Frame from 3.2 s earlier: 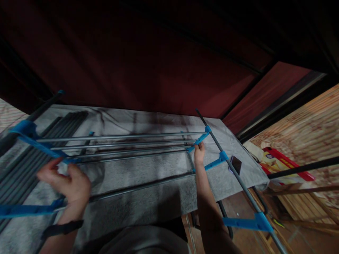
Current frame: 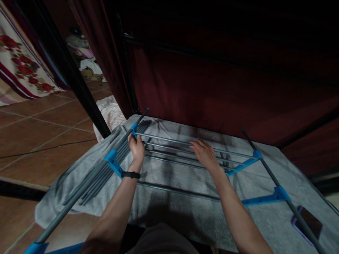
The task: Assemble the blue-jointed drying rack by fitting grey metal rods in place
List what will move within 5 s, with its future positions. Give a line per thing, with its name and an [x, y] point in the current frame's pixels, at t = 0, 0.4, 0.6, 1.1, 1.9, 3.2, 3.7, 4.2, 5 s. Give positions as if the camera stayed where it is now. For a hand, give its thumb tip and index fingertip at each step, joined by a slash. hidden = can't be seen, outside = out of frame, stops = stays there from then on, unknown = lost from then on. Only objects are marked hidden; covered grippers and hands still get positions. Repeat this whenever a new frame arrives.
grey metal drying rack with blue joints: [183, 161] [183, 161] [183, 161] [184, 161] [183, 161] [184, 161] [184, 161] [192, 162] [195, 162]
right hand: [191, 147]/[188, 145] [191, 147]/[189, 145] [192, 146]/[189, 145] [192, 147]/[189, 146] [193, 146]/[189, 146] [193, 146]/[189, 146] [190, 146]/[188, 146] [189, 147]/[189, 146] [253, 165]/[258, 160]

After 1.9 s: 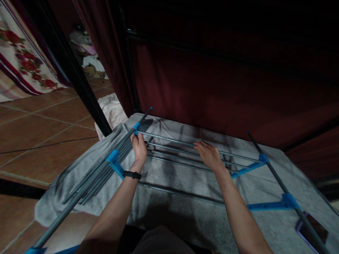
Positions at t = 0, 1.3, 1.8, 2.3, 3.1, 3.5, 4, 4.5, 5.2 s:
grey metal drying rack with blue joints: [185, 162] [186, 162] [186, 163] [195, 163] stops
right hand: [196, 147]/[192, 146] [196, 147]/[192, 147] [193, 147]/[191, 147] [192, 148]/[192, 147] [258, 169]/[263, 163] [255, 159]/[253, 156] [256, 159]/[252, 156] [254, 160]/[250, 158] [255, 160]/[252, 162]

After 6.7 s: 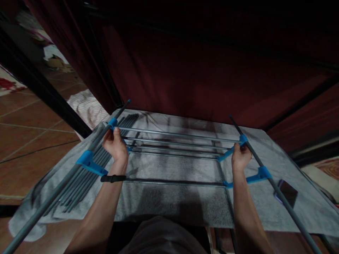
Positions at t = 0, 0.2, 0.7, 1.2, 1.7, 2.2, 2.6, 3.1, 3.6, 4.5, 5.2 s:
left hand: [116, 129]/[115, 127] [116, 129]/[114, 127] [116, 130]/[116, 123] [130, 152]/[127, 148] unknown
right hand: [237, 144]/[236, 147] [237, 144]/[237, 146] [238, 146]/[235, 145] [228, 158]/[229, 154] [201, 160]/[202, 158] [199, 153]/[202, 156] [199, 153]/[202, 156] [199, 154]/[202, 157] [199, 153]/[202, 159] [198, 153]/[199, 156] [219, 163]/[222, 162]

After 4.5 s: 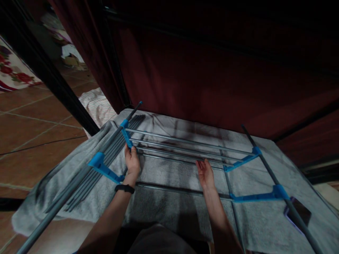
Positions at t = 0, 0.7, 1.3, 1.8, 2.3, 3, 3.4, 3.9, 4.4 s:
grey metal drying rack with blue joints: [177, 159] [184, 159] [186, 159] [184, 159] [185, 159] [185, 159] [185, 159] [180, 159] [184, 159]
left hand: [132, 149]/[131, 145] [163, 160]/[166, 158] stops
right hand: [204, 161]/[205, 164] [225, 173]/[228, 172] [225, 171]/[225, 168] [225, 172]/[224, 166] [224, 171]/[224, 167] [222, 170]/[224, 167] [223, 170]/[223, 168] [222, 170]/[225, 165] [222, 169]/[225, 165]

